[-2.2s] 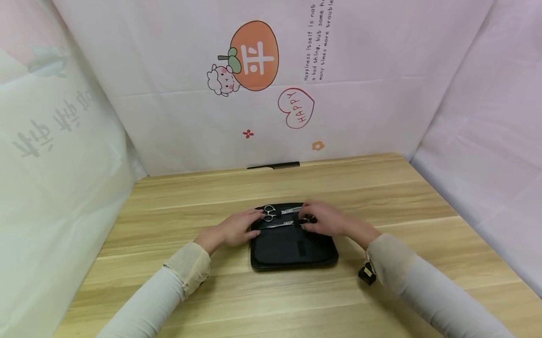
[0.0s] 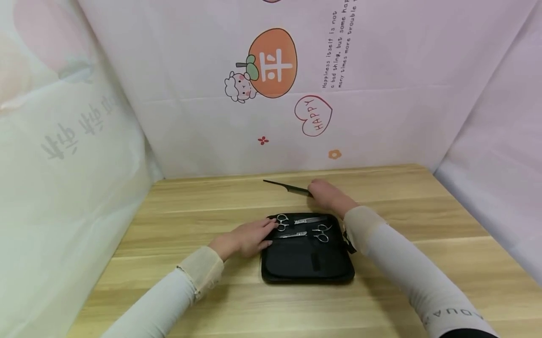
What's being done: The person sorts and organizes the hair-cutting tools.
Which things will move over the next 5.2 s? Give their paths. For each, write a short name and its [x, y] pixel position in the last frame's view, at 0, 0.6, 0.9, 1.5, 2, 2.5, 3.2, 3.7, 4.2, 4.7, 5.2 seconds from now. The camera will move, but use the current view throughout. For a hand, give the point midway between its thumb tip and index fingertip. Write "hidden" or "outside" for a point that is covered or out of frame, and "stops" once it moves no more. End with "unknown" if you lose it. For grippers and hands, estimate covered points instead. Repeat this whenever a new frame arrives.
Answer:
black tail comb: [291, 189] [288, 197] [286, 199] [286, 207] [292, 216] [293, 223] [284, 240] [281, 252] [282, 264] [285, 260] [288, 265]
right hand: [318, 197] [317, 203] [318, 206] [325, 213] [321, 220] [326, 224] [333, 230] [331, 239] stops

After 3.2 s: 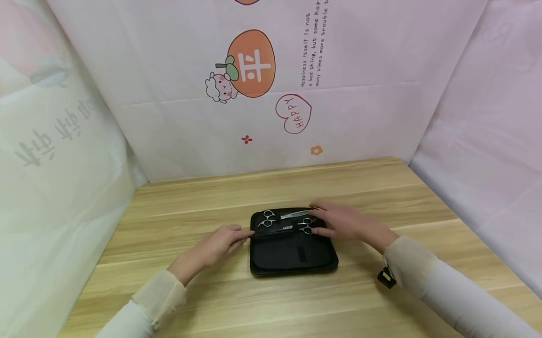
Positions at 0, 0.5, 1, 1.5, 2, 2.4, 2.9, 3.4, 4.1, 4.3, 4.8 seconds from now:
black tail comb: [268, 234] [265, 245] [266, 256] [269, 253] [272, 257] [282, 257] [297, 257] stops
left hand: [255, 237] [252, 247] [252, 257] [255, 255] [258, 261] [268, 262] [287, 259] [289, 259] [279, 261] [278, 262] [273, 260]

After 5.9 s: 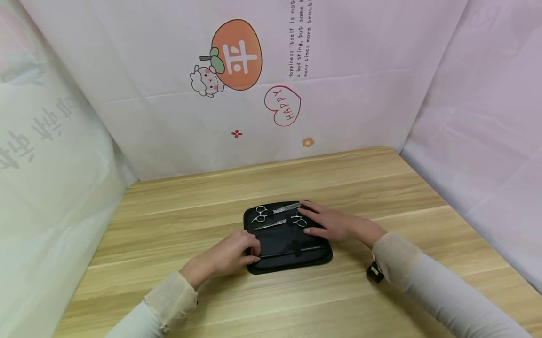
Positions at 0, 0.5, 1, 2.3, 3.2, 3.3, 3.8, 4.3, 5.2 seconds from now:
left hand: [264, 260] [265, 244] [254, 210] [250, 202] [250, 208] [250, 210] [250, 223] [252, 234] [255, 256]
right hand: [307, 220] [307, 219] [310, 202] [312, 195] [313, 197] [314, 199] [317, 211] [321, 221] [329, 250]

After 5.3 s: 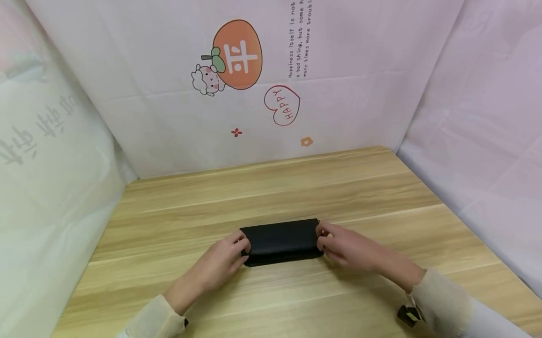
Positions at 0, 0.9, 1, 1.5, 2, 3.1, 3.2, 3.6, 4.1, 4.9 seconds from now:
left hand: [255, 257] [281, 250] [284, 248] [285, 247] [283, 246] [283, 245] [283, 245] [284, 245] [284, 244] [289, 255]
right hand: [328, 250] [324, 223] [325, 224] [328, 228] [337, 232] [336, 250] [336, 253] [322, 263] [300, 267] [305, 268]

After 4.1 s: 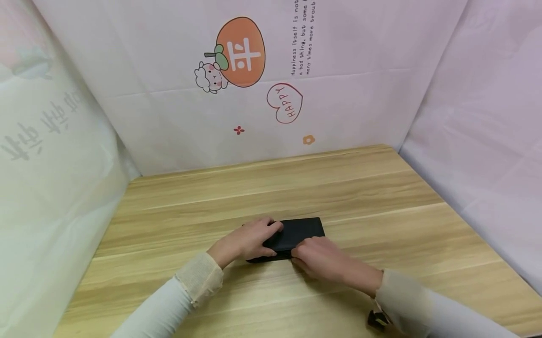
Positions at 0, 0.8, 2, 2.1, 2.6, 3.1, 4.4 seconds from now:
left hand: [286, 241] [291, 252] [304, 264] [303, 261] [288, 260] [255, 259] [242, 236]
right hand: [302, 264] [307, 265] [299, 238] stops

